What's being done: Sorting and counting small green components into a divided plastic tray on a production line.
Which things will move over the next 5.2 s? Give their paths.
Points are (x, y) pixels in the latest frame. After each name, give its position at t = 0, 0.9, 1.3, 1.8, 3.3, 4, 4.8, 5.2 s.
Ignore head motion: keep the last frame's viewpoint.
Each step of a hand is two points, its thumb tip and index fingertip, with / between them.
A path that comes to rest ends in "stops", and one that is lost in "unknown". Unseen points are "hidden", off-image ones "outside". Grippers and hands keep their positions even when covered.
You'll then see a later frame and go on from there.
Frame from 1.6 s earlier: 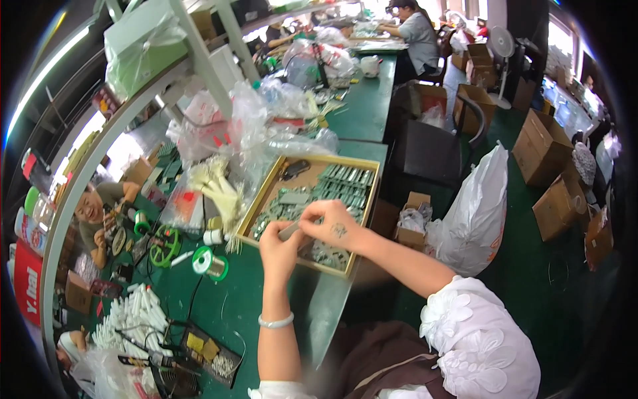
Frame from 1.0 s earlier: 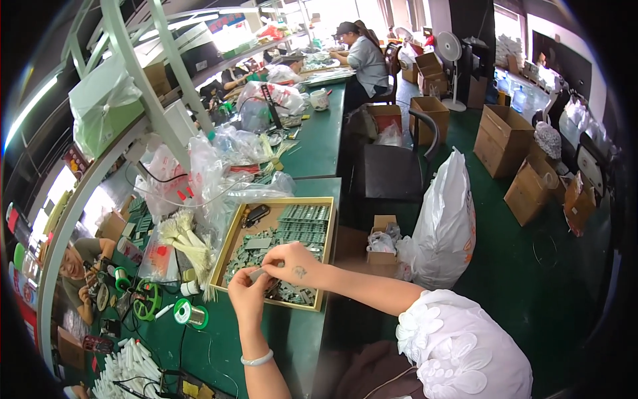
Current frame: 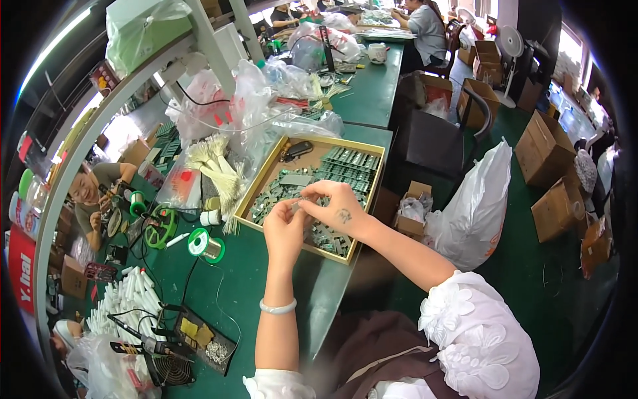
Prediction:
grey-green circuit board strip: (295, 180) (295, 180) (294, 179) (270, 212) (282, 212) stops
left hand: (304, 206)/(300, 202) (299, 209)/(300, 201) (283, 206)/(278, 192) (279, 207)/(261, 193) (293, 213)/(286, 211) (290, 206)/(282, 201) stops
right hand: (305, 205)/(307, 200) (303, 204)/(309, 203) (309, 181)/(316, 175) (293, 198)/(292, 196) (295, 206)/(296, 203) (294, 202)/(295, 200) (293, 203)/(295, 202) (292, 200)/(292, 197)

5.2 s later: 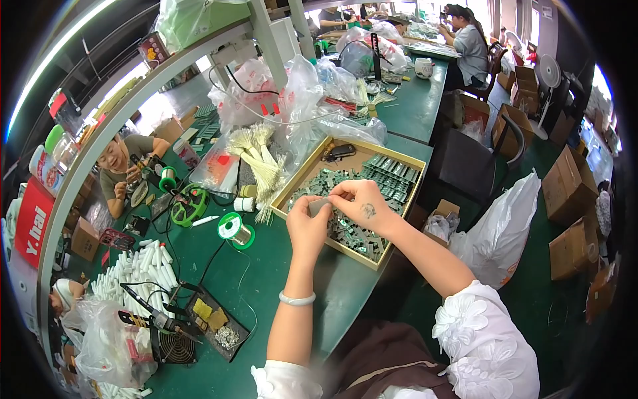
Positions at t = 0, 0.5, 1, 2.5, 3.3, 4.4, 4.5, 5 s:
large pale green circuit board panel: hidden hidden hidden hidden (353, 167) (326, 208) (323, 203) (321, 207)
left hand: (327, 204)/(323, 200) (328, 207)/(321, 202) (327, 204)/(324, 200) (318, 203)/(312, 188) (327, 193)/(319, 185) (328, 211)/(318, 196) stops
right hand: (333, 199)/(333, 196) (335, 201)/(335, 198) (334, 201)/(335, 199) (387, 171)/(386, 165) (371, 168)/(370, 166) (335, 202)/(333, 192) (333, 199)/(331, 193) (331, 181)/(331, 169)

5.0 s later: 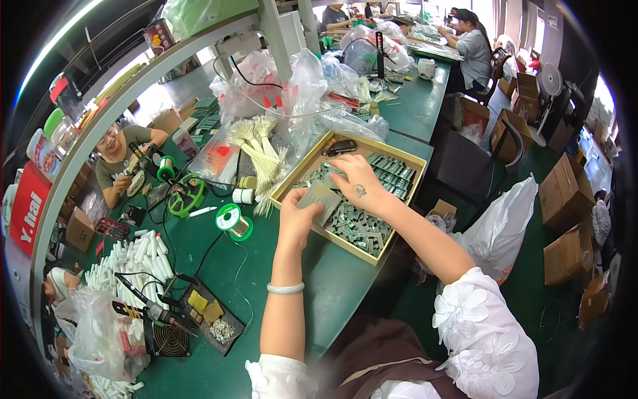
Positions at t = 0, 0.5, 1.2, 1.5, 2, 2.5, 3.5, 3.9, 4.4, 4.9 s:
large pale green circuit board panel: (320, 201) (311, 199) (325, 195) (344, 190) (345, 193) (342, 195) (345, 191) (351, 193) (337, 200) hidden
left hand: (322, 202)/(313, 191) (319, 204)/(311, 193) (332, 197)/(325, 192) (340, 195)/(335, 190) (345, 196)/(341, 196) (346, 196)/(340, 193) (347, 196)/(341, 190) (349, 197)/(343, 192) (341, 199)/(339, 196) (323, 198)/(321, 189)
right hand: (332, 175)/(332, 164) (325, 194)/(327, 187) (341, 192)/(342, 191) (348, 189)/(351, 190) (352, 190)/(353, 192) (354, 192)/(357, 194) (355, 191)/(357, 191) (359, 191)/(360, 191) (347, 196)/(347, 191) (347, 171)/(348, 167)

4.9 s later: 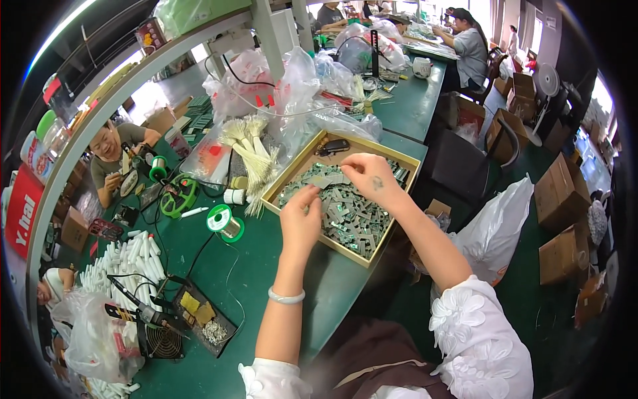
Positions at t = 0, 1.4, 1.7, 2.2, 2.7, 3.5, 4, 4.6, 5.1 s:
large pale green circuit board panel: hidden (311, 201) (312, 201) (317, 199) (318, 200) (320, 195) (323, 199) (322, 195) hidden
right hand: (341, 171)/(342, 167) (325, 194)/(325, 191) (328, 193)/(329, 192) (332, 193)/(334, 192) (331, 195)/(332, 193) (331, 195)/(332, 192) (331, 200)/(334, 198) (331, 197)/(334, 195) (342, 179)/(346, 172)

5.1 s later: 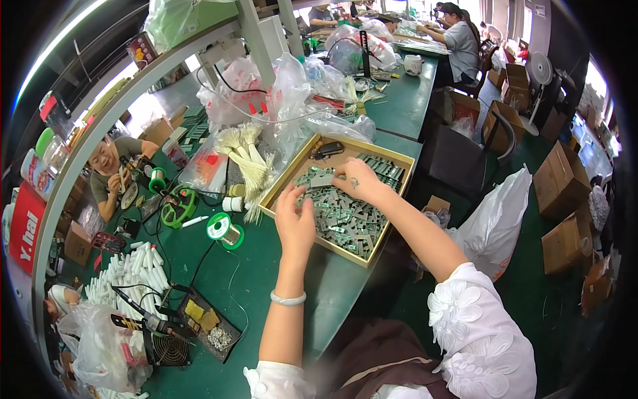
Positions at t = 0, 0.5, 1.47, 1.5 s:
grey-green circuit board section: (322, 181) (303, 204) (312, 205) (311, 205)
left hand: (309, 201)/(305, 188) (316, 203)/(309, 197) stops
right hand: (336, 182)/(339, 174) (321, 199)/(320, 195) (326, 196)/(323, 191) (327, 194)/(324, 188)

